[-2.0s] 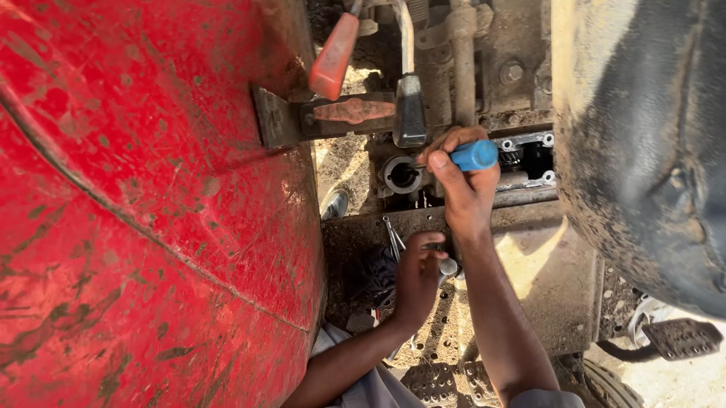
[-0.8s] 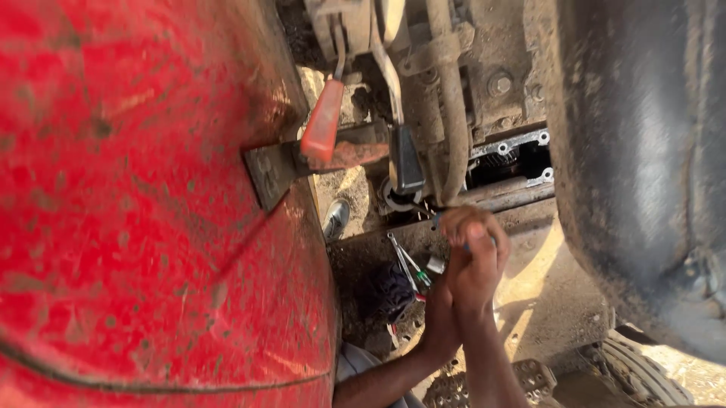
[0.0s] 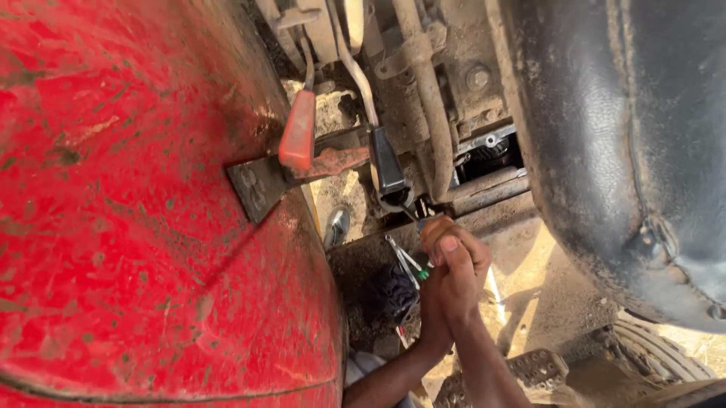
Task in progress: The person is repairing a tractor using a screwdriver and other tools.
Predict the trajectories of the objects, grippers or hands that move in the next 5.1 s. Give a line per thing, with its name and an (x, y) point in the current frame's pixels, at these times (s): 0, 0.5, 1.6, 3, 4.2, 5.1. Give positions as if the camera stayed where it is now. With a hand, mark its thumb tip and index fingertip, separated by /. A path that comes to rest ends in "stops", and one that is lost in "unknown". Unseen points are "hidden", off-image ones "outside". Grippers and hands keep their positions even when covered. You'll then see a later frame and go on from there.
blue-handled long screwdriver: (424, 227) (444, 208) (389, 221) (535, 298) (461, 270) (447, 247)
left hand: (468, 278)/(462, 275) (453, 267)/(461, 270) (451, 286)/(448, 273) (452, 272)/(461, 272) (454, 274)/(453, 277) (456, 281)/(457, 276)
right hand: (451, 240)/(442, 260) (486, 199)/(487, 196) (371, 255)/(369, 252) (598, 359)/(576, 366) (456, 281)/(455, 291) (421, 259)/(431, 272)

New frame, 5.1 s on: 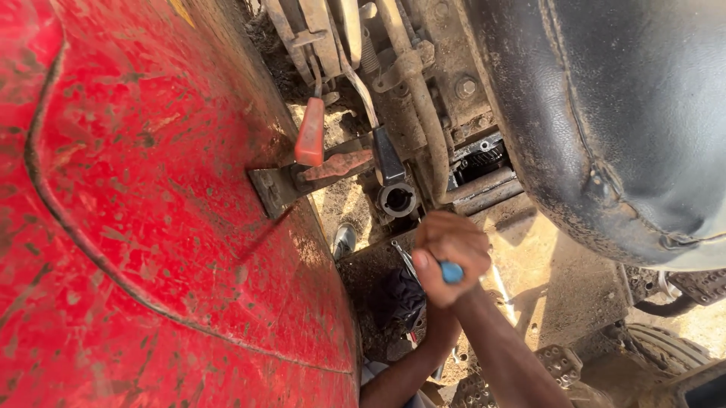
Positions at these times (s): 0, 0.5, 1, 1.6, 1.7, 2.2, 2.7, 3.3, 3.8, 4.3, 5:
blue-handled long screwdriver: (438, 236) (411, 215) (424, 224) (389, 226) (388, 237) (411, 241) (425, 212) (462, 258) (450, 257) (420, 228) (379, 237)
left hand: (461, 279)/(462, 276) (475, 288)/(468, 288) (470, 277)/(464, 270) (463, 273)/(468, 270) (466, 274)/(470, 271) (462, 286)/(459, 276) (462, 274)/(466, 284) (455, 272)/(464, 277) (451, 277)/(460, 281) (460, 277)/(451, 271) (456, 262)/(464, 265)
right hand: (415, 247)/(426, 260) (400, 221)/(414, 238) (407, 222)/(419, 241) (355, 234)/(374, 252) (353, 237)/(373, 256) (391, 254)/(406, 267) (440, 222)/(447, 237) (498, 285)/(492, 281) (479, 295)/(478, 300) (428, 251)/(426, 262) (350, 245)/(360, 261)

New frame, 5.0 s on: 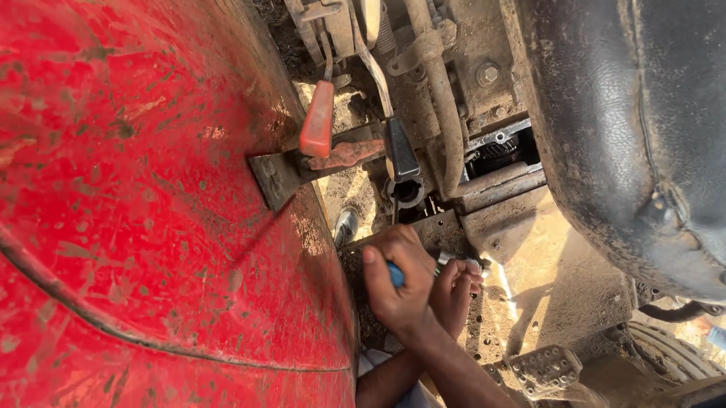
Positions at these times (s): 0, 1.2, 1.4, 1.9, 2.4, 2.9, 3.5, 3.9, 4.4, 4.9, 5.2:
blue-handled long screwdriver: (395, 245) (373, 245) (405, 234) (423, 227) (487, 240) (436, 226) (435, 223) (415, 223) (405, 231) stops
left hand: (467, 269)/(475, 271) (457, 280)/(465, 279) (453, 273)/(460, 269) (462, 266)/(470, 264) (466, 278)/(472, 283) (467, 275)/(458, 259) (461, 273)/(464, 267) (473, 264)/(478, 256) (476, 248)/(480, 246) (478, 242)/(486, 242) (488, 254)/(493, 255)
right hand: (363, 252)/(373, 269) (354, 248)/(365, 265) (362, 251)/(373, 265) (393, 239)/(411, 260) (523, 283)/(515, 289) (433, 258)/(441, 270) (440, 262)/(442, 273) (404, 215)/(420, 240) (390, 234)/(399, 242) (442, 226)/(431, 228) (376, 235)/(400, 245)

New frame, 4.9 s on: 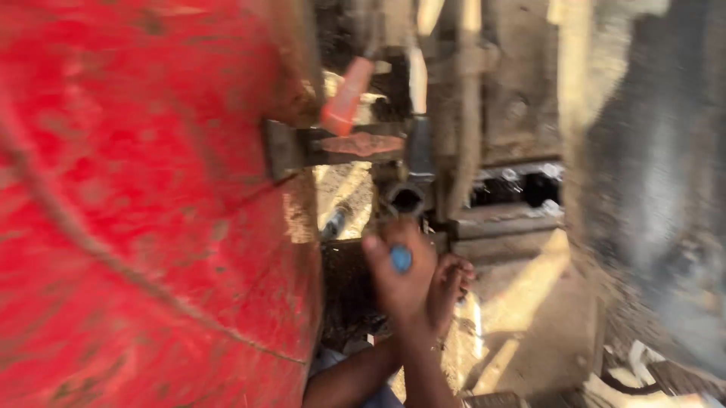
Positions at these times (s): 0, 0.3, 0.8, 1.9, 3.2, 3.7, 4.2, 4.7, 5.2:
blue-handled long screwdriver: (400, 239) (401, 233) (534, 305) (685, 389) (595, 345) hidden hidden hidden hidden
left hand: (464, 269)/(471, 271) (470, 284)/(475, 286) (478, 285)/(480, 290) (457, 299)/(456, 306) (533, 287)/(529, 301) (531, 298)/(532, 294) (509, 304)/(508, 304) (433, 273)/(435, 275) (411, 277)/(416, 282)
right hand: (436, 241)/(424, 239) (370, 229)/(390, 246) (553, 362)/(561, 356) outside (620, 347)/(594, 348) (583, 332)/(564, 334) (551, 343)/(536, 345) (561, 342)/(546, 346) (572, 355)/(556, 360)

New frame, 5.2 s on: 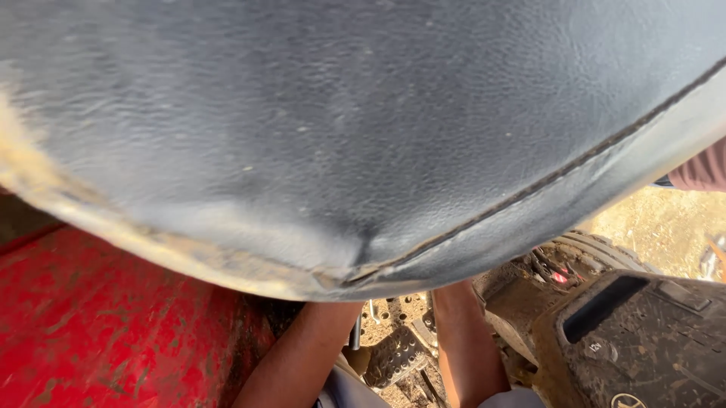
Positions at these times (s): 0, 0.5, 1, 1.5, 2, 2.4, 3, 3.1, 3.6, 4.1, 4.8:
blue-handled long screwdriver: hidden hidden (519, 253) (480, 275) (441, 296) (397, 356) (383, 341) (383, 335) (378, 320) (374, 314) (377, 321)
left hand: (344, 235)/(352, 238) (351, 242)/(361, 246) (411, 205)/(426, 212) (426, 193)/(445, 201) (425, 222)/(446, 239) (403, 257)/(429, 262) (394, 261)/(411, 269) (393, 260)/(408, 267) (384, 250)/(401, 256) (380, 242)/(397, 250) (381, 249)/(397, 257)
right hand: (506, 245)/(497, 257) (508, 226)/(493, 247) (549, 233)/(528, 257) (518, 209)/(538, 211) outside (488, 249)/(480, 245) (471, 135)/(469, 119) (466, 133)/(464, 118) (446, 156)/(445, 147) (412, 131)/(414, 128) (387, 130)/(385, 114)

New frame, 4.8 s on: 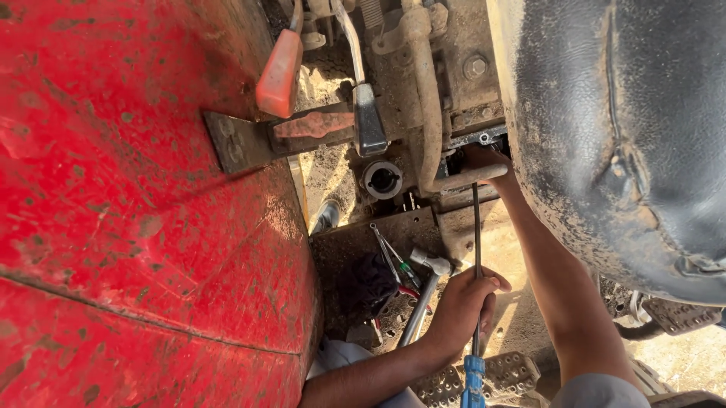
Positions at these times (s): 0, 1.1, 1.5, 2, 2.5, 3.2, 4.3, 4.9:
blue-handled long screwdriver: (475, 350) (485, 355) (480, 363) (472, 275) (442, 193) (426, 188) (432, 174) (451, 166)
left hand: (491, 281)/(505, 293) (498, 286)/(513, 293) (465, 274)/(485, 274) (433, 233)/(470, 234) (458, 254)/(475, 253) (451, 245)/(469, 236) (451, 251)/(467, 248) (458, 249)/(471, 246)
right hand: (465, 167)/(465, 152) (502, 183)/(488, 180) (568, 317)/(551, 311) (577, 346)/(517, 352) (483, 202)/(463, 230) (450, 187)/(443, 219) (458, 165)/(455, 193) (504, 155)/(482, 187)

